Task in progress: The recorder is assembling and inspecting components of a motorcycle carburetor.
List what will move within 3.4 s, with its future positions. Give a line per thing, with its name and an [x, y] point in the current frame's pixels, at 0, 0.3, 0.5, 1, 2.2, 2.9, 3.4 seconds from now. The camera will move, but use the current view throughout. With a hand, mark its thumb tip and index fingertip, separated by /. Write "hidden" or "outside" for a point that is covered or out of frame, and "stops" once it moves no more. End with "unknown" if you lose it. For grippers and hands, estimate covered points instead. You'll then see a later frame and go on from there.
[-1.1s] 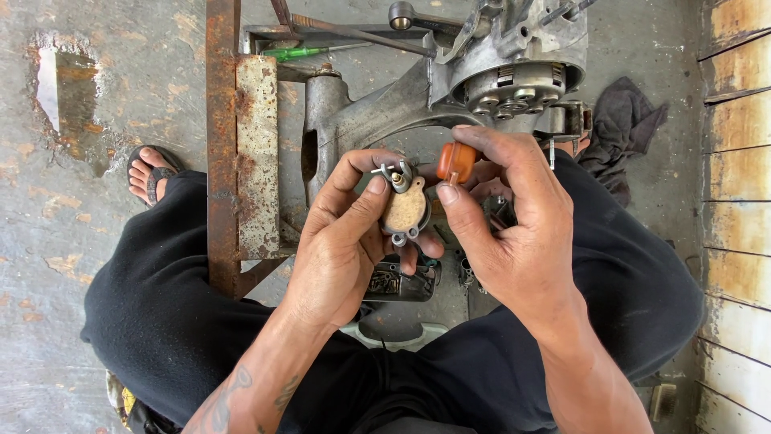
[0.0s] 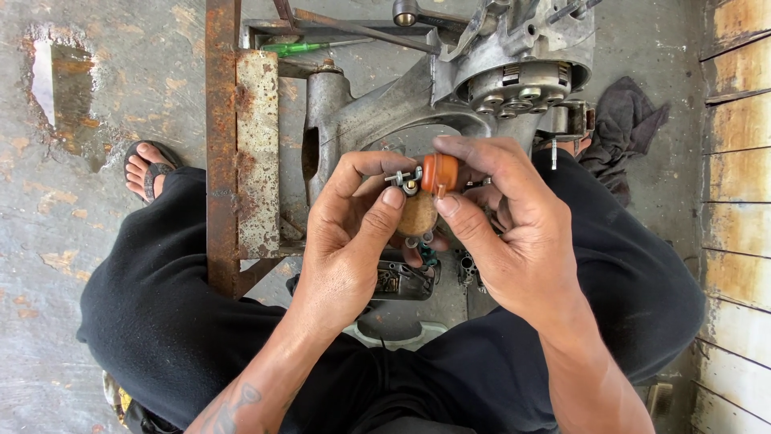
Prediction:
grey metal carburetor float bowl cover: [413, 207] [409, 206] [411, 205] [408, 197] [399, 190] stops
orange plastic carburetor float: [440, 174] [435, 177] [439, 169] [433, 174] [426, 179] stops
right hand: [439, 203]/[440, 145] [437, 205]/[437, 148] [446, 195]/[443, 132] [431, 204]/[425, 143] [420, 207]/[416, 149] stops

